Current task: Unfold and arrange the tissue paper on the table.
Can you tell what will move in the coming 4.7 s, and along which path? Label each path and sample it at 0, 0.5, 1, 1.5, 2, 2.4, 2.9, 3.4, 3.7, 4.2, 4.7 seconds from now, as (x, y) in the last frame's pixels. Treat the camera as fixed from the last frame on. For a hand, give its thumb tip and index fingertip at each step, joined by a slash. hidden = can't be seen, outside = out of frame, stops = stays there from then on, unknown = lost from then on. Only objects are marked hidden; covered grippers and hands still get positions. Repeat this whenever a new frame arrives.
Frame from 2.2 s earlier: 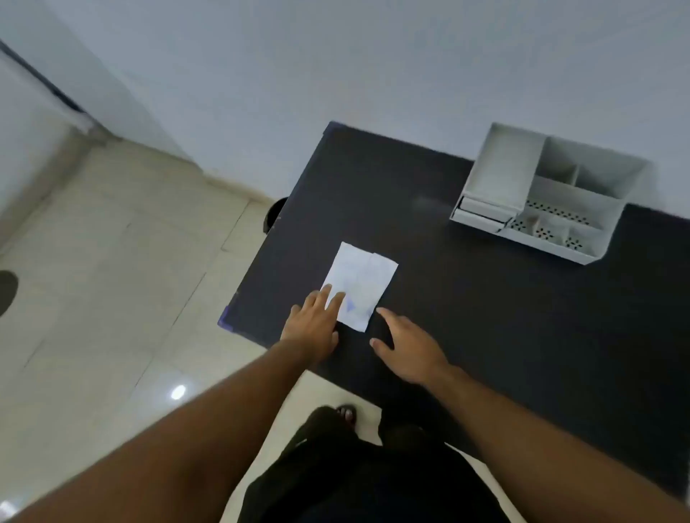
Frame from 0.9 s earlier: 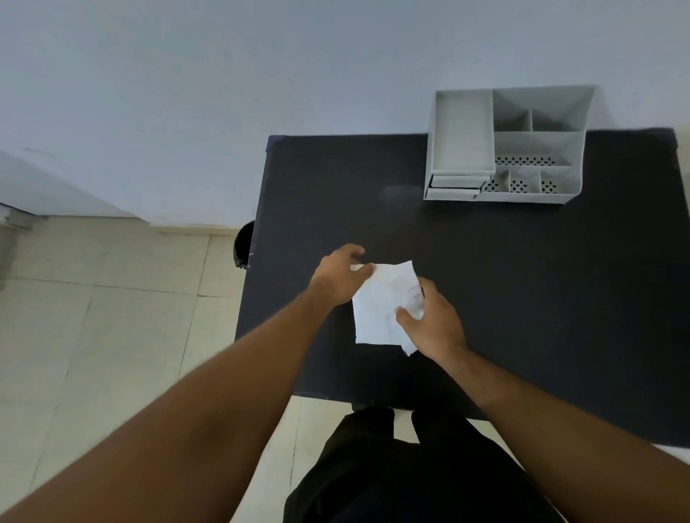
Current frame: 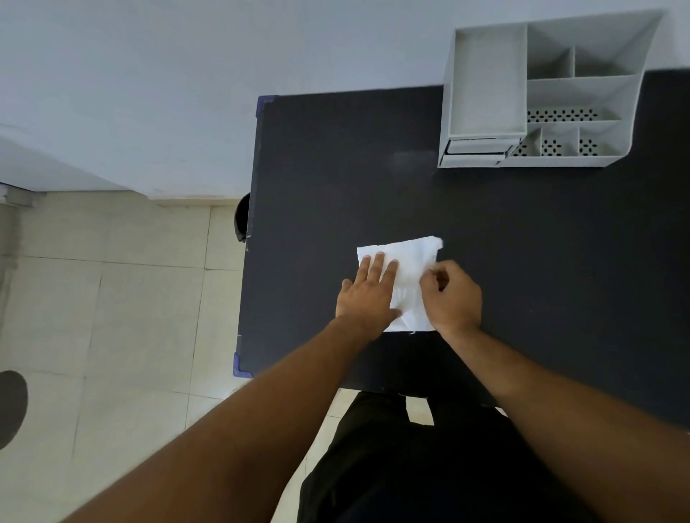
white paper sleeve with blue print: (401, 284) (400, 285) (406, 287) (416, 287) (415, 285) (399, 246) (380, 256) (389, 283) (393, 284) (394, 266) (378, 258)
left hand: (398, 307)/(390, 258) (435, 273)/(424, 260) (390, 269)/(387, 269) (388, 271)/(359, 241) (374, 252)/(368, 260) (352, 218)/(348, 226) (330, 292)/(332, 282) (343, 275)/(329, 270) (341, 278)/(342, 282) (356, 238)/(350, 245) (351, 229)/(349, 234)
right hand: (430, 270)/(429, 272) (439, 275)/(437, 278) (472, 274)/(464, 277) (465, 276)/(468, 274) (440, 251)/(452, 254) (442, 220)/(462, 195) (427, 295)/(421, 257) (433, 262)/(437, 271) (434, 288)/(442, 305) (442, 270)/(440, 278) (426, 263)/(423, 272)

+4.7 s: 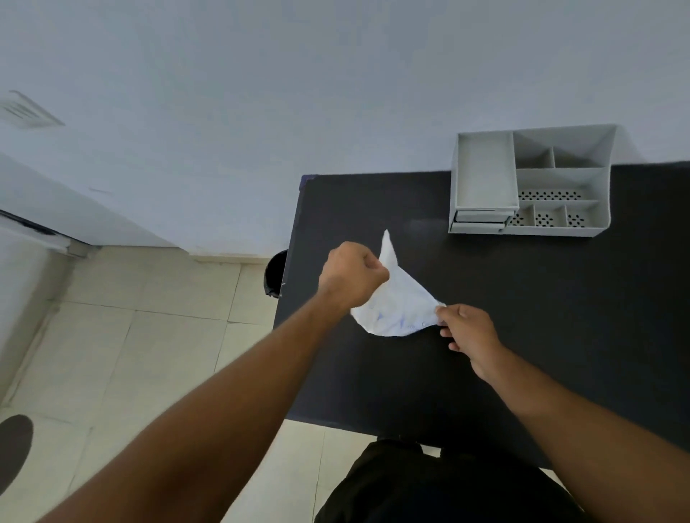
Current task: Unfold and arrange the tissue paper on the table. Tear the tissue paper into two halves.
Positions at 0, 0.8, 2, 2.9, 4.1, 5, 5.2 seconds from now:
white paper sleeve with blue print: (397, 300) (389, 284) (398, 310) (384, 306) stops
white folded tissue paper: hidden hidden hidden (423, 324) (432, 312) stops
left hand: (375, 272)/(373, 277) (357, 267)/(352, 268) (357, 292)/(350, 294) (415, 327)/(410, 312) (405, 315)/(403, 289) stops
right hand: (439, 307)/(436, 316) (433, 306)/(429, 315) (449, 311)/(447, 321) (452, 331)/(444, 321) (436, 303)/(440, 305) (438, 316)/(438, 318) (431, 322)/(439, 314)

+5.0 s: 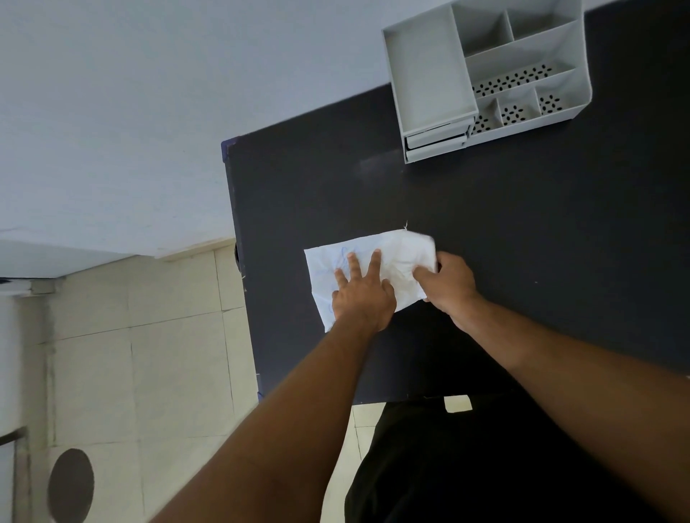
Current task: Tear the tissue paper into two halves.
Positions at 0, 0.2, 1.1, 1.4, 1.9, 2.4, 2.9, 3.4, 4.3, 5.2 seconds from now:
left hand: (385, 280)/(374, 250) (386, 282)/(372, 250) (395, 309)/(369, 254) (384, 308)/(369, 256) (389, 306)/(370, 254) (390, 305)/(369, 255) (393, 320)/(369, 254) (391, 313)/(370, 254) stops
right hand: (417, 270)/(417, 272) (411, 279)/(417, 266) (419, 280)/(415, 272) (410, 282)/(413, 278) (419, 283)/(417, 272) (419, 289)/(421, 272) (419, 289)/(421, 265) (419, 279)/(420, 258) (417, 262)/(425, 236) (432, 274)/(437, 243)

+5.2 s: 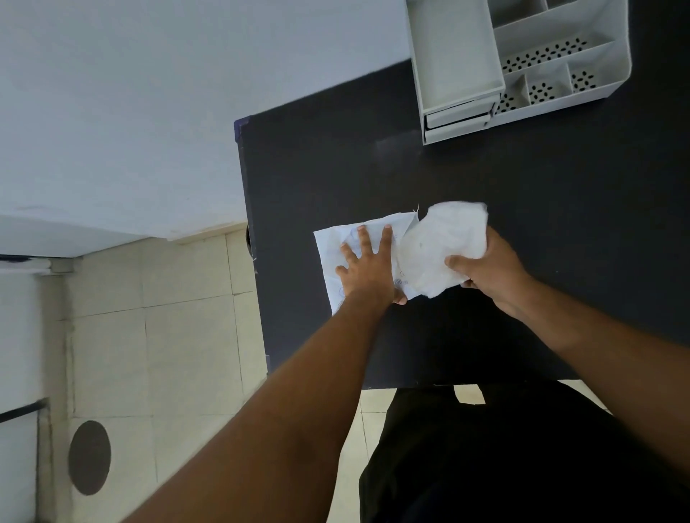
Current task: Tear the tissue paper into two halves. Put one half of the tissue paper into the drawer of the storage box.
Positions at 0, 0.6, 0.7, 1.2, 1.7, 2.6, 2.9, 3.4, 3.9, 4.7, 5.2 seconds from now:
white paper sleeve with blue print: (364, 259) (375, 265) (375, 266) (384, 274) stops
white folded tissue paper: (442, 247) (470, 237) (474, 234) (470, 193) (430, 238) (432, 149) (414, 173) (420, 188) (408, 188) (380, 167) (375, 190)
small grey plastic drawer: (460, 114) (460, 114) (460, 114) (460, 114) (460, 114) (460, 114) (460, 114) (460, 114) (460, 114) (463, 109) (469, 130)
left hand: (405, 300)/(385, 227) (410, 303)/(388, 234) (408, 302)/(389, 236) (436, 186)/(443, 190) (416, 215)/(430, 221) (392, 216)/(423, 225) (412, 198)/(408, 188) (411, 203)/(406, 195) (423, 200)/(406, 189) (393, 174)/(369, 171) (387, 197)/(366, 191)
right hand: (448, 260)/(453, 228) (492, 223)/(482, 202) (498, 219)/(488, 198) (469, 197)/(480, 150) (453, 203)/(450, 184) (459, 166)/(464, 148) (425, 211)/(432, 178) (422, 220)/(446, 174) (443, 194)/(437, 190) (462, 109)/(457, 119) (475, 171)/(472, 183)

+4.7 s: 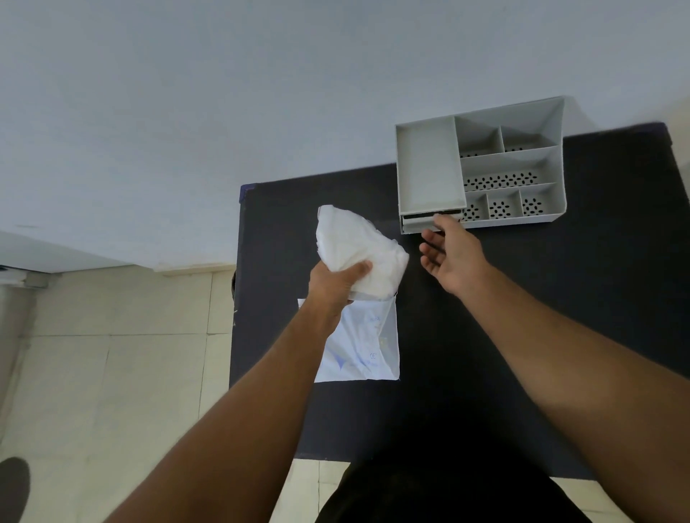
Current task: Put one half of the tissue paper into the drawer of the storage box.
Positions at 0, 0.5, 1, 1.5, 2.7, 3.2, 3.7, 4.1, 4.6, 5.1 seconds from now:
white folded tissue paper: (359, 252) (353, 271) (343, 275) (354, 275) (391, 275) (404, 284) (420, 282) (432, 265) (433, 254) (434, 254)
small grey plastic drawer: (429, 221) (429, 243) (424, 262) (430, 275) (434, 249) stops
left hand: (369, 261)/(349, 254) (361, 279)/(345, 269) (353, 282)/(335, 270) (363, 285)/(350, 271) (390, 285)/(388, 276) (411, 301)/(401, 279) (426, 301)/(423, 278) (434, 274)/(407, 265) (437, 264)/(401, 245) (427, 265)/(395, 240)
right hand: (430, 219)/(426, 225) (438, 270)/(435, 279) (433, 288)/(428, 294) (441, 305)/(436, 310) (402, 290)/(456, 246) (416, 283)/(428, 269) (432, 284)/(433, 273) (442, 276)/(462, 235) (448, 262)/(465, 221) (445, 257)/(473, 227)

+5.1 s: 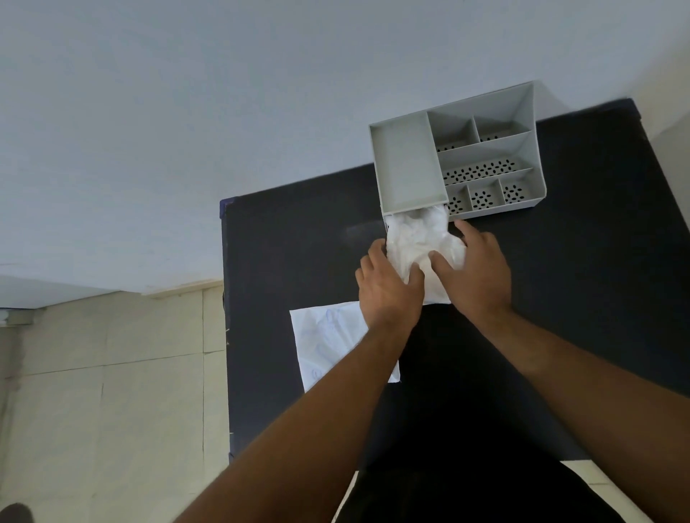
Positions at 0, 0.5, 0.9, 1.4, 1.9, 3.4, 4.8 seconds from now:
white folded tissue paper: (422, 251) (421, 251) (421, 251) (420, 249) (420, 248) (415, 243) (418, 234)
small grey plastic drawer: (420, 253) (420, 253) (420, 253) (420, 253) (420, 253) (406, 250) (412, 238)
left hand: (416, 262)/(381, 240) (427, 278)/(392, 244) (428, 289)/(394, 249) (433, 292)/(404, 254) (434, 301)/(396, 232) (425, 294)/(405, 224) (423, 270)/(406, 218)
right hand: (432, 253)/(458, 220) (433, 270)/(448, 240) (443, 268)/(454, 247) (437, 284)/(437, 255) (428, 271)/(440, 230) (408, 258)/(426, 214) (414, 252)/(420, 217)

